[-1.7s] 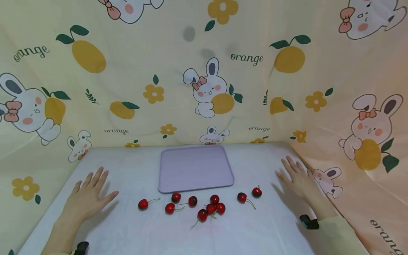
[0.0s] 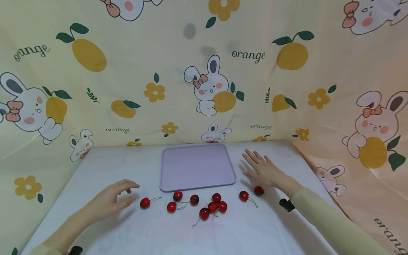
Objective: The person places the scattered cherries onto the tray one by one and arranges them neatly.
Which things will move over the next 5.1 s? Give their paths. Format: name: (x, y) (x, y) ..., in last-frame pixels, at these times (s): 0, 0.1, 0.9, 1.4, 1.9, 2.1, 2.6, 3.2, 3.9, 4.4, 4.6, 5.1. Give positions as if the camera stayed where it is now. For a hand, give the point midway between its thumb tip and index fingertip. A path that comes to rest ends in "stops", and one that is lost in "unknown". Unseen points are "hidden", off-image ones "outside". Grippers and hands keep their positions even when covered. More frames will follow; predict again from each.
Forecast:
red cherry: (145, 203) (145, 203) (145, 203) (145, 204) (146, 204) (145, 204) (144, 197) (153, 179) (164, 161) (168, 155) stops
left hand: (142, 193) (144, 195) (150, 205) (151, 204) (151, 204) (151, 204) (149, 198) (158, 180) (168, 163) (173, 157) stops
right hand: (247, 163) (245, 165) (236, 172) unknown

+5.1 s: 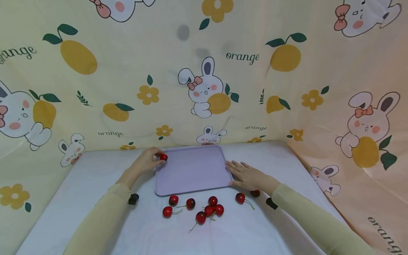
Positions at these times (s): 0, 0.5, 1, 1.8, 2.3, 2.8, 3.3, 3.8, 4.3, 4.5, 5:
left hand: (168, 158) (169, 161) (168, 162) (168, 162) (165, 159) (164, 166) (172, 182) (178, 195) (178, 199) stops

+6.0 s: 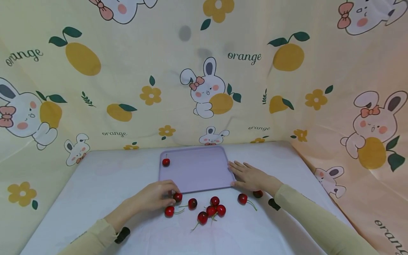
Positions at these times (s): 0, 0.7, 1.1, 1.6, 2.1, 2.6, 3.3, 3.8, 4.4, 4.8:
red cherry: (177, 197) (178, 183) (177, 176) (177, 166) (177, 162) stops
left hand: (181, 199) (181, 185) (181, 177) (181, 168) (181, 164) (181, 161) (181, 161) (181, 161) (180, 161) (178, 170)

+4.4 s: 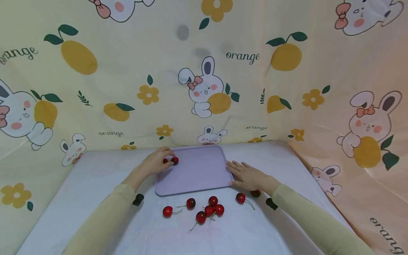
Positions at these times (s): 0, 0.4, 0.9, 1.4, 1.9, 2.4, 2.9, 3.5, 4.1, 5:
red cherry: (168, 212) (168, 212) (168, 212) (168, 212) (168, 212) (169, 211) (168, 212) (169, 203) (177, 185) (185, 164)
left hand: (178, 160) (176, 169) (175, 191) (173, 205) (173, 209) (174, 213) (173, 213) (174, 206) (182, 188) (190, 166)

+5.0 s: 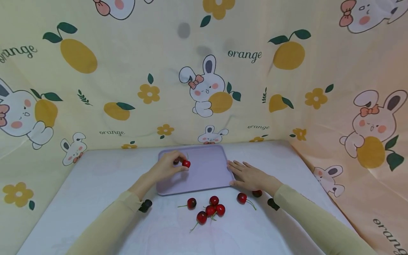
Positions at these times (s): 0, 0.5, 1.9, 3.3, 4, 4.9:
left hand: (191, 166) (192, 157) (191, 160) (189, 161) (194, 192) (200, 205)

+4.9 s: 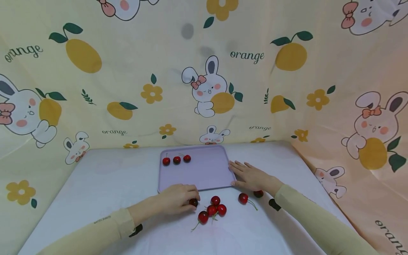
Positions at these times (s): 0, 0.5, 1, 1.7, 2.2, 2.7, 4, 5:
dark red cherry: (193, 203) (192, 204) (192, 204) (196, 185) (198, 173) (198, 163) (197, 157) (197, 157)
left hand: (202, 205) (200, 208) (200, 208) (203, 188) (204, 176) (205, 165) (203, 159) (203, 158)

